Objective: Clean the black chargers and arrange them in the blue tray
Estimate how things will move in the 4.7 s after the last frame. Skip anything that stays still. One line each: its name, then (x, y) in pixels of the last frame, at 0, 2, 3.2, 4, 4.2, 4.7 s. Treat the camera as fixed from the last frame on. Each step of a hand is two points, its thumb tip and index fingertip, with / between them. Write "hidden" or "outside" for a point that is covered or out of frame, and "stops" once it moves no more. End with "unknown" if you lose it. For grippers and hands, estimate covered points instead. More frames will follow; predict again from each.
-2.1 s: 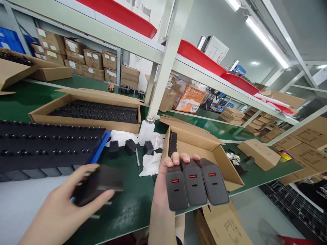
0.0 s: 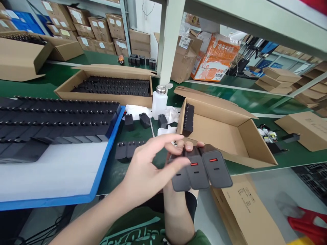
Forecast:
set of three black chargers: (200, 169) (193, 112) stops
small set of black chargers: (128, 150) (128, 150) hidden outside outside hidden
white cleaning cloth: hidden (178, 155) outside (34, 159) (111, 125) (147, 149)
left hand: (184, 154)/(179, 136) (141, 162)/(139, 137) unknown
right hand: (216, 168)/(196, 144) (195, 116)/(204, 99) (78, 173)/outside (87, 157)/(20, 160) (136, 133)/(108, 125) (156, 161)/(151, 144)

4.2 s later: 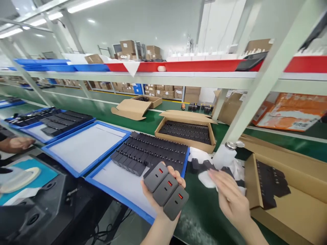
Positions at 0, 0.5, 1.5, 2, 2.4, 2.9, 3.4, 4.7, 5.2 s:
small set of black chargers: (166, 190) (158, 188) (143, 196) (152, 201) (154, 209) (165, 201) (165, 190) (156, 199) (155, 202)
white cleaning cloth: (207, 178) (219, 204) stops
left hand: (146, 179)/(164, 166) (132, 190)/(153, 168) (134, 193)/(139, 176) (143, 190)/(149, 176) (136, 194)/(150, 180) (148, 210)/(164, 180) (143, 190)/(174, 176) (147, 190)/(152, 175) (125, 209)/(145, 177)
right hand: (221, 190)/(211, 180) (230, 228)/(225, 203) unknown

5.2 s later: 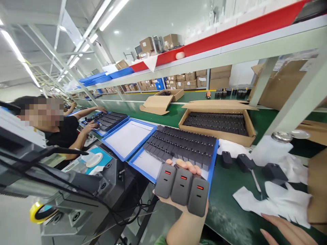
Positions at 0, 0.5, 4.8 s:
small set of black chargers: (182, 188) (177, 189) (192, 185)
left hand: (156, 189)/(171, 165) (148, 191)/(166, 168) (195, 180)/(195, 164)

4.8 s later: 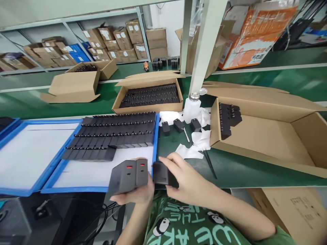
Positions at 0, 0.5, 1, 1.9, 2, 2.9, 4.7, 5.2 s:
small set of black chargers: (129, 176) hidden hidden (236, 125) stops
black charger with red port: (165, 174) (176, 168) (177, 169) (170, 167) (172, 160) (180, 187) outside hidden
right hand: (172, 185)/(158, 160) (175, 180)/(171, 156) (182, 187)/(187, 149) (236, 128)/(241, 117) (238, 129)/(246, 113) (186, 202)/(185, 177) outside unknown

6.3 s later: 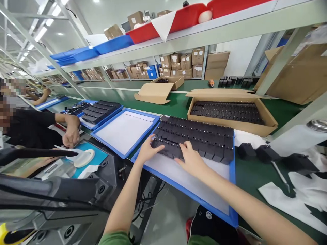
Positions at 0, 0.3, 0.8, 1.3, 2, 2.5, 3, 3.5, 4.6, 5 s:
white cleaning cloth: (289, 203) (289, 203) (289, 203) (289, 203) (289, 203) (289, 203) (289, 203) outside outside outside
row of six black chargers: (169, 148) (190, 167) (204, 175) (301, 235) (310, 243) (309, 243) (308, 239) stops
white bottle with metal cap: (299, 141) (299, 141) (299, 141) (299, 141) (299, 141) (299, 141) (299, 141) (299, 141) outside (301, 115)
left hand: (162, 145)/(157, 136) (183, 176)/(180, 150) (202, 182)/(201, 161) (290, 242)/(281, 209) (277, 239)/(271, 195) (269, 229)/(269, 201) (278, 240)/(269, 201) (278, 228)/(266, 186) outside outside
right hand: (179, 158)/(180, 145) (203, 179)/(205, 159) (209, 194)/(217, 168) outside/(318, 225) outside outside outside/(315, 199) outside outside outside

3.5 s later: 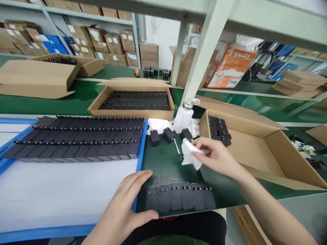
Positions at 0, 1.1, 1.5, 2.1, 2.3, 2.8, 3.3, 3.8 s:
white cleaning cloth: (191, 151) (205, 98) (195, 105) (197, 91) (211, 104) (191, 128) (191, 140) (183, 141)
white bottle with metal cap: (183, 117) (189, 98) (172, 100) (180, 112) (179, 114) stops
single black charger: (186, 135) (186, 135) (186, 135) (186, 135) (186, 135) (186, 134) (187, 134) (181, 130)
left hand: (156, 210)/(152, 173) (199, 102)/(193, 94) (193, 105)/(188, 97) (184, 107)/(179, 102) (182, 109)/(178, 105) (185, 126)/(183, 115) (194, 139)/(191, 127) (189, 147)/(187, 117)
right hand: (194, 150)/(199, 153) (206, 97)/(204, 93) (195, 102)/(192, 99) (201, 91)/(199, 91) (210, 100)/(208, 100) (184, 140)/(184, 134) (194, 138)/(193, 133) (197, 150)/(181, 143)

